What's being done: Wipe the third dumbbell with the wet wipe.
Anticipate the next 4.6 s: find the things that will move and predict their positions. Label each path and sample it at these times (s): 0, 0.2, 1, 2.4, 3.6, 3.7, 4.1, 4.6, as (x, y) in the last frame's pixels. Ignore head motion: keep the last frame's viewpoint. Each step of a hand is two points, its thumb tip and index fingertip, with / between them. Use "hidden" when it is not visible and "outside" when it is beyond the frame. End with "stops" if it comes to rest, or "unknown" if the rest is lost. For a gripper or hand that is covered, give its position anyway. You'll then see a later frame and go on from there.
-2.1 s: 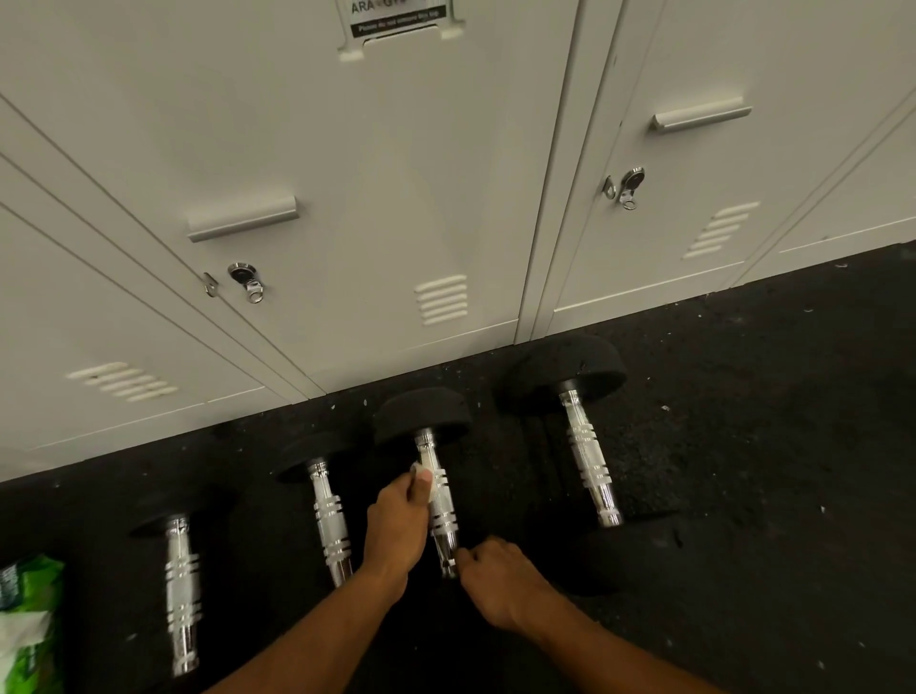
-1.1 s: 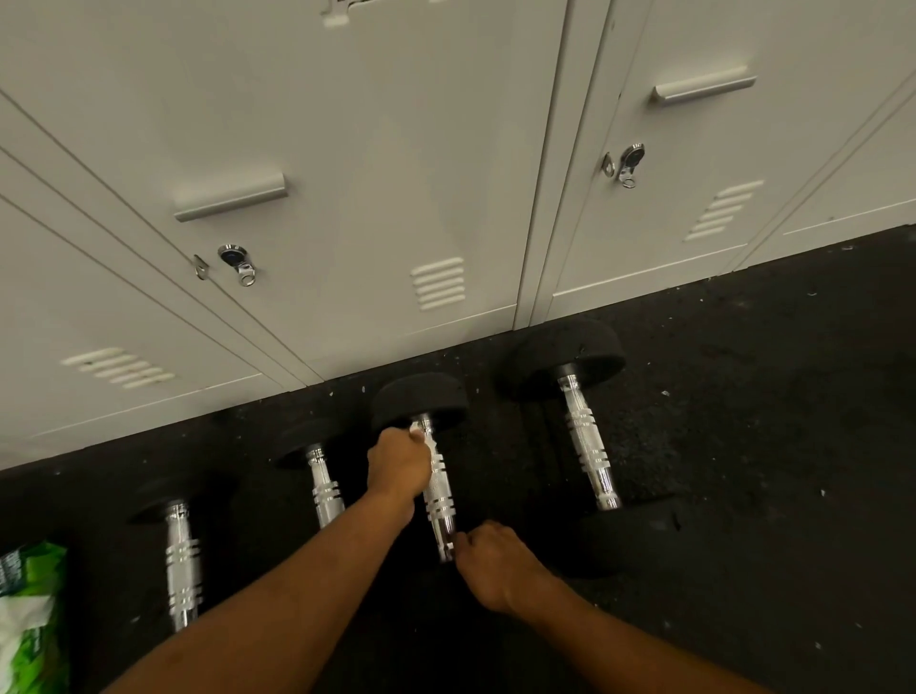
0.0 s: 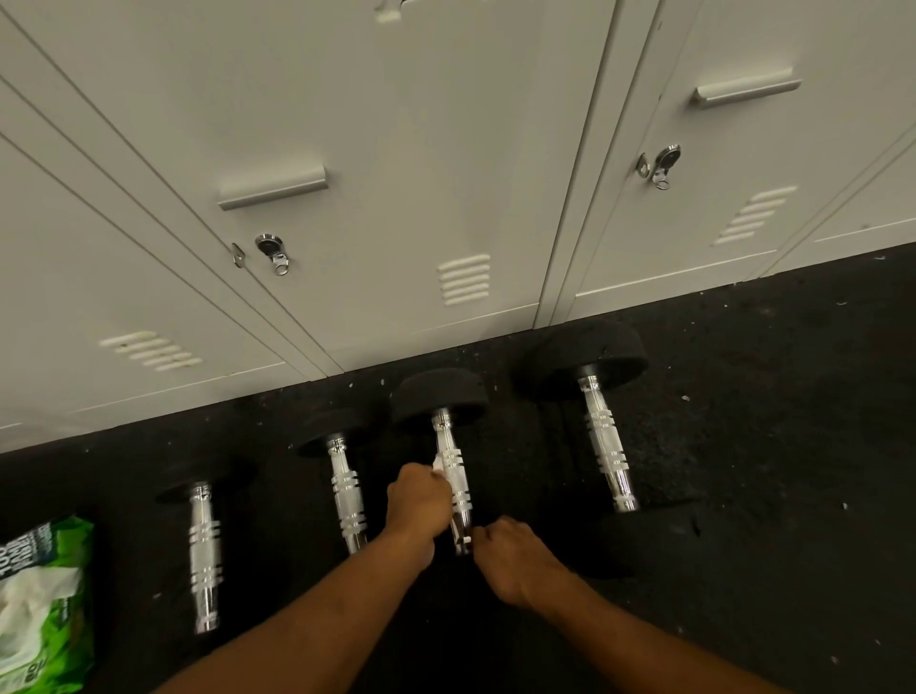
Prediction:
white wet wipe: (438, 465) (430, 424) (447, 504) (459, 448) hidden hidden hidden hidden
left hand: (433, 470)/(444, 491) (428, 433)/(442, 446) (440, 505)/(455, 519) (443, 490)/(455, 459) (463, 522)/(496, 497) (456, 524)/(483, 502) (449, 453)/(477, 429) (468, 535)/(473, 525)

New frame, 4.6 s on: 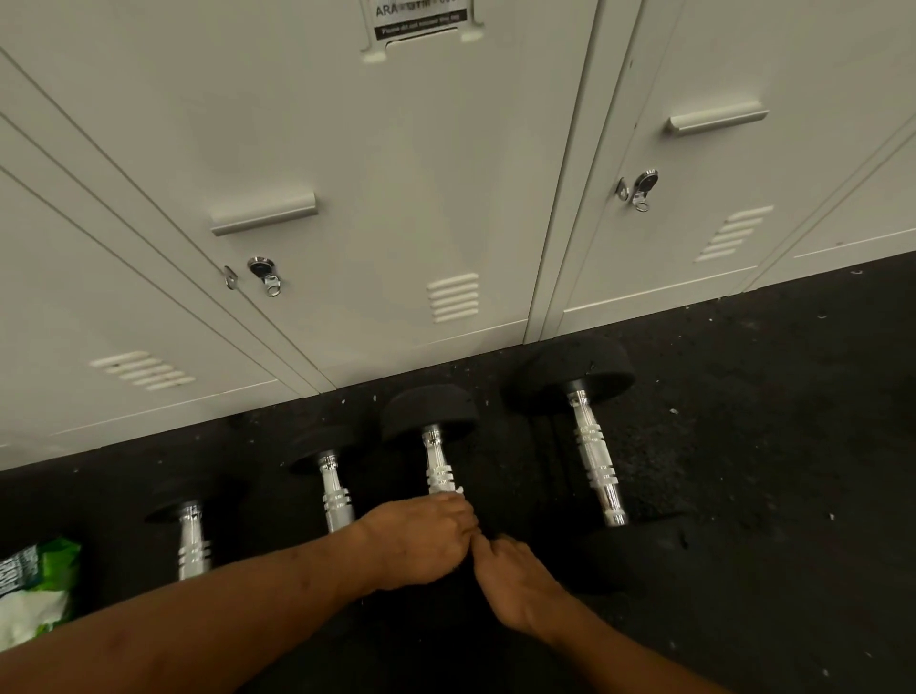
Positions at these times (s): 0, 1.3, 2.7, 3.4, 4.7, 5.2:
white wet wipe: hidden (453, 441) (421, 462) (440, 483) (438, 468) (443, 544)
left hand: (459, 552)/(465, 542) (434, 484)/(463, 454) (402, 471)/(422, 457) (421, 476)/(451, 481) (419, 473)/(442, 475) (433, 518)/(452, 530)

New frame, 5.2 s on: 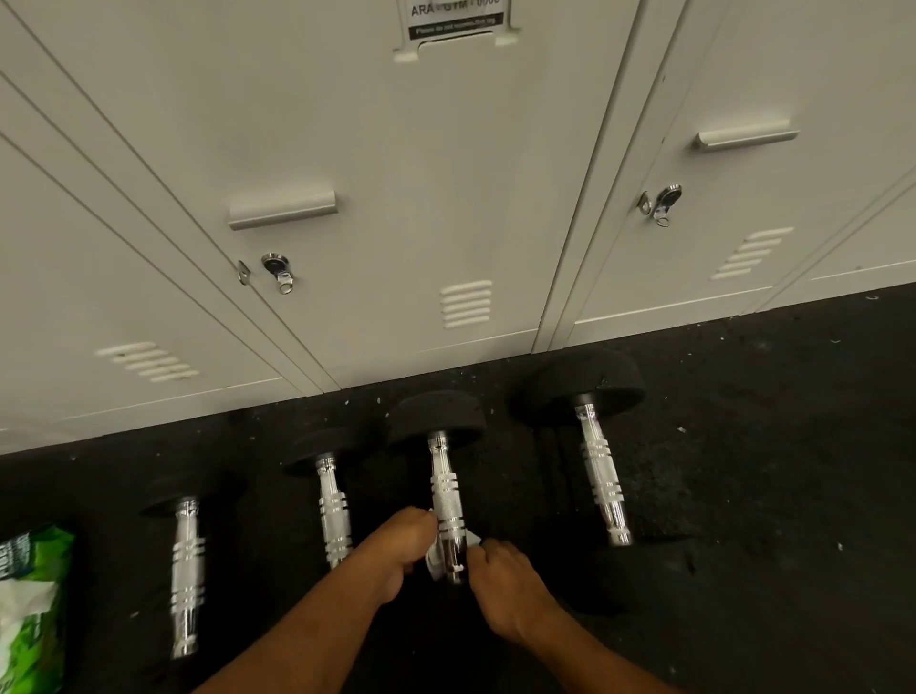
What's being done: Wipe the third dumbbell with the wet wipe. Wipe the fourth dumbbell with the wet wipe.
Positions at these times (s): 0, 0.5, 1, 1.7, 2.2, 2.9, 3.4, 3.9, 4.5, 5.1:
white wet wipe: (442, 554) (449, 488) (449, 502) (457, 506) (449, 491) (460, 464) (812, 362) (634, 441) (625, 449) (627, 491)
left hand: (433, 527)/(452, 540) (425, 481)/(455, 488) (437, 497)/(458, 509) (437, 490)/(460, 501) (436, 486)/(462, 496) (444, 450)/(451, 477) (827, 359)/(829, 319) (591, 442)/(656, 417) (594, 453)/(645, 427) (601, 533)/(646, 514)
right hand: (474, 561)/(472, 550) (481, 568)/(473, 553) (480, 566)/(476, 552) (478, 563)/(475, 554) (478, 563)/(479, 553) (527, 457)/(530, 428) (862, 443)/(848, 373) (668, 488)/(660, 491) (648, 494)/(634, 526) (655, 497)/(637, 524)

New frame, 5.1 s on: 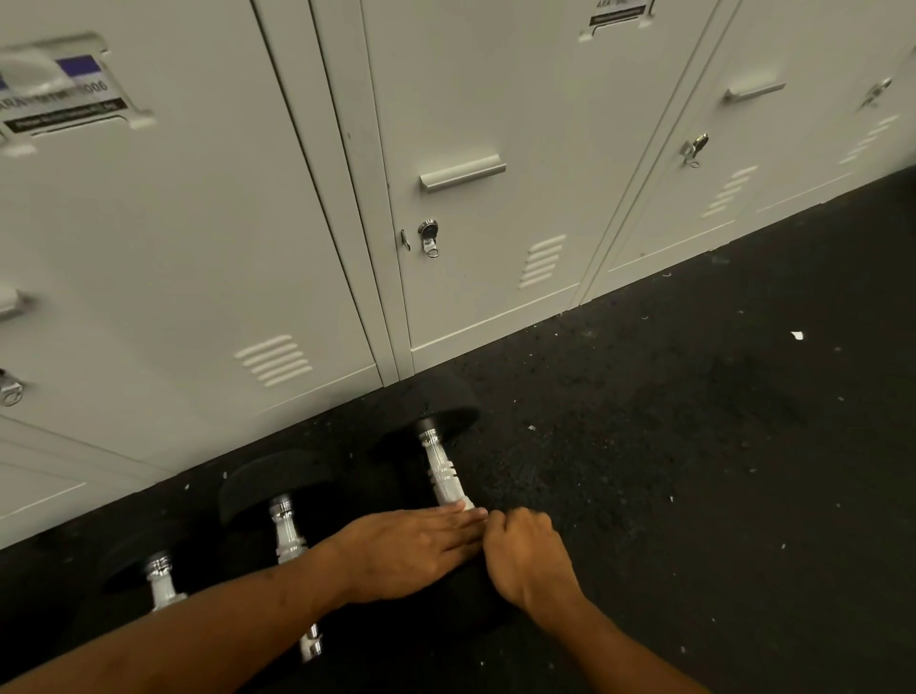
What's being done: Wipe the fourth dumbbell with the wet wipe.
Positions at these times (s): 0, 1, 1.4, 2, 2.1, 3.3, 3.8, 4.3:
white wet wipe: (469, 508) (480, 523) (478, 506) (477, 521) (478, 524) (436, 470) (456, 538) (422, 445)
left hand: (450, 558)/(489, 526) (428, 571)/(477, 534) (421, 519)/(471, 488) (424, 570)/(478, 523) (424, 573)/(477, 529) (435, 462)/(445, 468) (441, 528)/(458, 544) (412, 446)/(422, 454)

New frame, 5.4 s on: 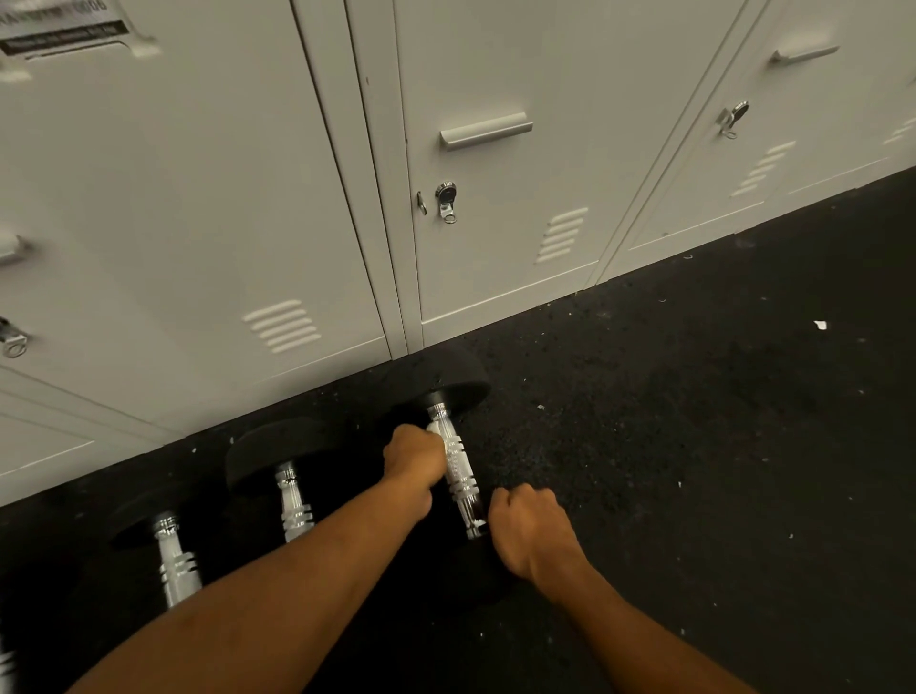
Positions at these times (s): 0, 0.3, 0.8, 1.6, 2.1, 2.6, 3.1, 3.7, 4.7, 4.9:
white wet wipe: (435, 432) (437, 433) (464, 511) (460, 507) hidden hidden hidden hidden hidden hidden
left hand: (430, 432)/(434, 442) (428, 436)/(433, 441) (446, 507)/(451, 509) (447, 510)/(452, 517) (454, 446)/(489, 415) (478, 498)/(485, 487) (477, 473)/(481, 463) (475, 488)/(484, 483) (455, 465)/(474, 456) (465, 502)/(480, 494)

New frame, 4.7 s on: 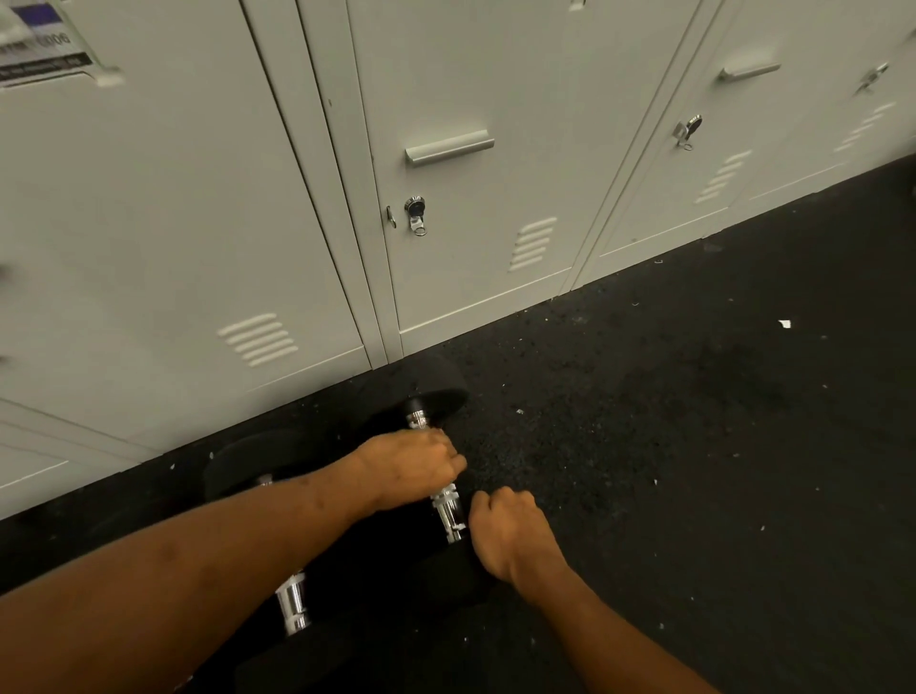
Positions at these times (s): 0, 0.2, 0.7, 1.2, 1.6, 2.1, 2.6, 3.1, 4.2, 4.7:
white wet wipe: hidden hidden hidden hidden (455, 488) (413, 460) (438, 481) (437, 489) (441, 501) (422, 445)
left hand: (435, 472)/(453, 462) (445, 507)/(460, 499) (441, 477)/(457, 466) (435, 490)/(449, 481) (436, 488)/(462, 460) (407, 451)/(427, 446) (421, 479)/(447, 475) (424, 488)/(450, 480) (431, 496)/(454, 493) (410, 445)/(432, 440)

